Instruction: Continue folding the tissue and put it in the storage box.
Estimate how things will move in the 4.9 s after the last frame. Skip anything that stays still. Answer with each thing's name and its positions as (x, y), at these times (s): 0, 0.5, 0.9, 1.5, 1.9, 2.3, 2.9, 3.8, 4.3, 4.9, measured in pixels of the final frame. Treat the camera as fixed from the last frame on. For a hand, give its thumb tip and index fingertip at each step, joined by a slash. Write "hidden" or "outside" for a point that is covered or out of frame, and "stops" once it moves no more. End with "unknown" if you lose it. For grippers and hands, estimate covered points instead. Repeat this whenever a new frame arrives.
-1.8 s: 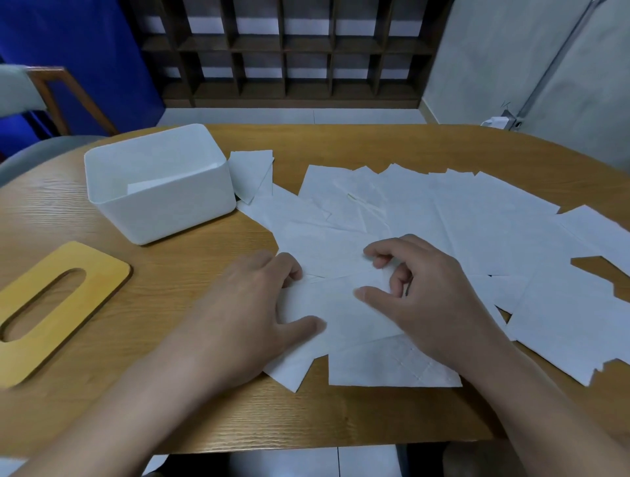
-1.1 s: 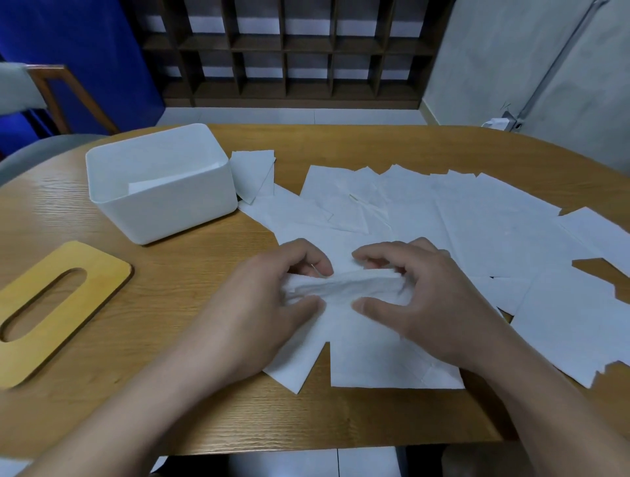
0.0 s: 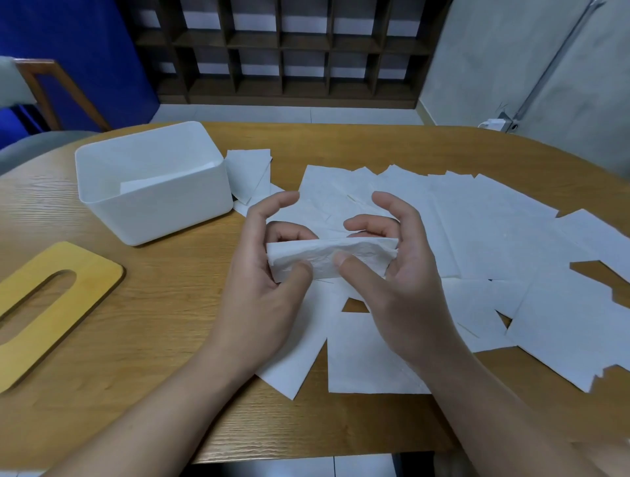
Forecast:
folded white tissue stack: (332, 259) (327, 256) (311, 246) (152, 128) (150, 167) (164, 176) stops
left hand: (302, 268)/(294, 202) (293, 241)/(270, 193) (266, 236)/(251, 222) (113, 148)/(125, 142) (114, 158)/(128, 178) (105, 169)/(122, 176) (112, 160)/(117, 161) (297, 264)/(297, 236) (299, 264)/(293, 221) (288, 234)/(292, 237)
right hand: (341, 256)/(376, 198) (363, 247)/(363, 225) (358, 243)/(377, 219) (204, 119)/(200, 114) (174, 149)/(184, 164) (180, 162)/(175, 142) (178, 167)/(170, 135) (330, 246)/(337, 213) (335, 242)/(339, 239) (340, 238)/(345, 208)

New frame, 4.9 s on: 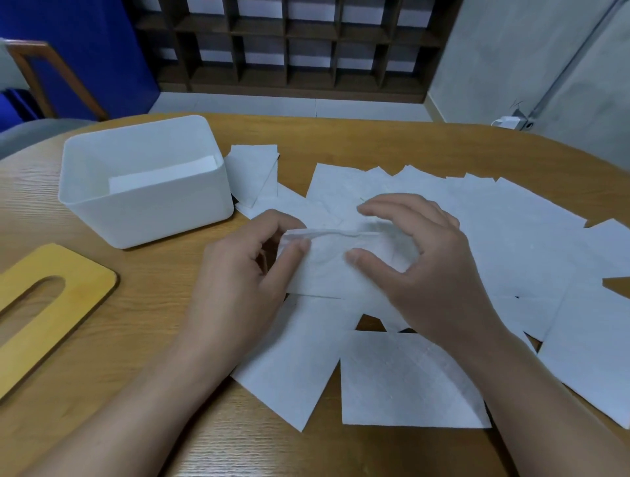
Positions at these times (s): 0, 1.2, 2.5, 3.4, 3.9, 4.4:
folded white tissue stack: (335, 261) (357, 352) (357, 352) hidden hidden hidden
white tissue: hidden (342, 256) (338, 334) (358, 341) stops
white tissue: hidden hidden (327, 258) (327, 258) (328, 269) (336, 241)
left hand: (300, 244)/(304, 248) (336, 254)/(323, 213) (312, 298)/(307, 277) (307, 260)/(303, 239) (311, 265)/(311, 265) (304, 237)/(315, 243)
right hand: (357, 249)/(363, 216) (361, 275)/(362, 254) (374, 303)/(371, 283) (369, 275)/(367, 262) (342, 257)/(345, 246) (356, 242)/(360, 197)

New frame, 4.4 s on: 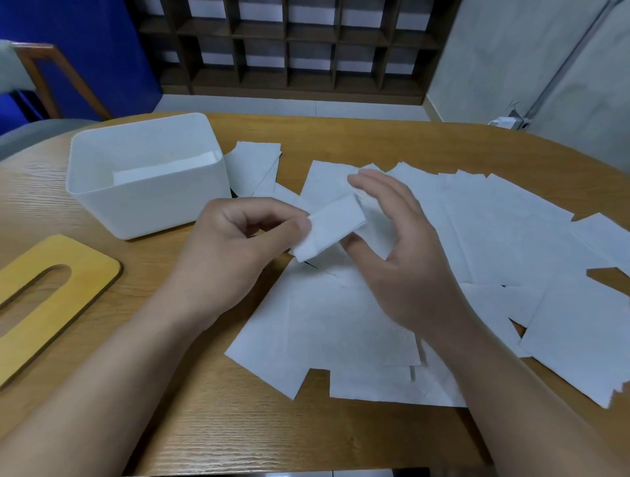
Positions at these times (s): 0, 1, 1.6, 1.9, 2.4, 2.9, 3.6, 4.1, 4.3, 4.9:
folded white tissue stack: hidden (352, 331) (352, 327) (351, 312) (341, 251) (346, 253) (338, 258) (340, 261) (341, 251) (308, 237)
left hand: (298, 226)/(309, 231) (341, 322)/(321, 288) (349, 338)/(316, 306) (335, 306)/(326, 297) (320, 264)/(310, 223) (316, 262)/(307, 205) (319, 266)/(306, 222) (323, 264)/(309, 238) (319, 255)/(306, 249) (255, 232)/(245, 220)
right hand: (348, 231)/(352, 188) (372, 309)/(376, 286) (359, 319)/(364, 296) (364, 307)/(376, 304) (366, 259)/(372, 225) (369, 264)/(374, 217) (385, 225)/(374, 217) (396, 223)/(369, 240) (372, 226)/(369, 222) (358, 238)/(369, 219)

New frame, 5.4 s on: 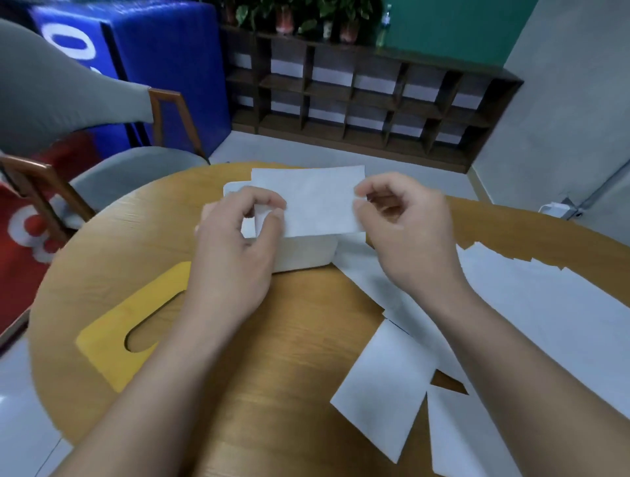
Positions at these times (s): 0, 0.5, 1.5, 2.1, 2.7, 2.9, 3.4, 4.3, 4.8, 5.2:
folded white tissue stack: (309, 201) (285, 218) stops
white tissue: (386, 388) (386, 388) (386, 388) (386, 388) (373, 380) (373, 355) (439, 351) (464, 386) stops
white tissue: (362, 266) (362, 266) (362, 266) (362, 266) (362, 266) (362, 266) (362, 266) (390, 279) (428, 270) (486, 335)
left hand: (274, 212)/(284, 209) (255, 207)/(256, 225) (369, 268)/(377, 252) (424, 353)/(433, 349) (416, 387)/(408, 347) (392, 377)/(387, 358) (442, 334)/(443, 323) (376, 294)/(388, 281) (407, 277)/(410, 284) (459, 316)/(456, 315)
right hand: (362, 202)/(359, 196) (317, 203)/(314, 212) (385, 259)/(392, 264) (443, 401)/(445, 388) (440, 394)/(447, 398) (439, 378)/(442, 376) (477, 352)/(477, 338) (480, 362)/(486, 343) (492, 350)/(498, 319) (524, 341)/(517, 329)

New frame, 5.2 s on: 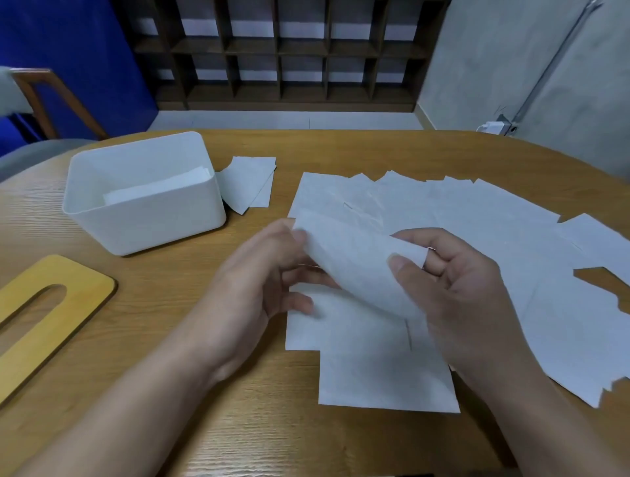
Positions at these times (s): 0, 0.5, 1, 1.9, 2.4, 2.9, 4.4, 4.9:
white tissue: (359, 261) (348, 311) (340, 317) (340, 317) (340, 317) (340, 317) hidden hidden
white tissue: (245, 181) (245, 181) (245, 181) (252, 215) (252, 211) (359, 278) (355, 264) (344, 275)
white tissue: (263, 194) (263, 194) (263, 194) (281, 230) (253, 220) stops
left hand: (313, 245)/(329, 246) (316, 279)/(308, 258) (288, 246)/(290, 223) (275, 254)/(268, 234) (252, 227)/(252, 233) (315, 251)/(323, 274) (322, 259)/(316, 253) (313, 276)/(309, 251)
right hand: (401, 259)/(393, 247) (381, 288)/(386, 269) (377, 289)/(393, 286) (372, 290)/(382, 297) (368, 294)/(375, 301) (389, 264)/(389, 228) (381, 271)/(387, 234) (361, 283)/(383, 233)

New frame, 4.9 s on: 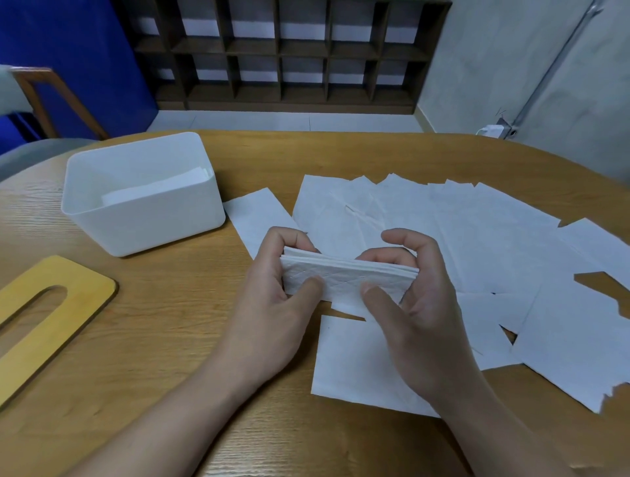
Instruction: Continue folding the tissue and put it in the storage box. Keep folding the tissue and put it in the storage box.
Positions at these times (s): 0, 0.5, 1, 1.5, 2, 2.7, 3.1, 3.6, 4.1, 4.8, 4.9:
white tissue: (346, 278) (349, 279) (351, 283) (348, 271) (281, 206) (183, 184) (191, 190) (148, 191) stops
white tissue: (372, 364) (372, 364) (372, 364) (372, 364) (372, 364) (372, 364) (372, 364) (372, 364) (372, 364) (371, 351) (353, 324)
left hand: (315, 279)/(312, 254) (318, 285)/(307, 239) (307, 283)/(321, 260) (308, 270)/(290, 214) (202, 218)/(197, 215) (94, 178)/(113, 194) (86, 179)/(115, 189) (166, 176)/(170, 157) (326, 279)/(328, 275) (345, 321)/(334, 322) (325, 300)/(312, 302)
right hand: (364, 286)/(386, 237) (362, 293)/(381, 245) (365, 292)/(383, 246) (389, 266)/(380, 254) (308, 202)/(317, 198) (183, 158)/(184, 173) (176, 173)/(190, 174) (190, 143)/(199, 146) (341, 271)/(347, 274) (373, 303)/(369, 282) (365, 308)/(361, 281)

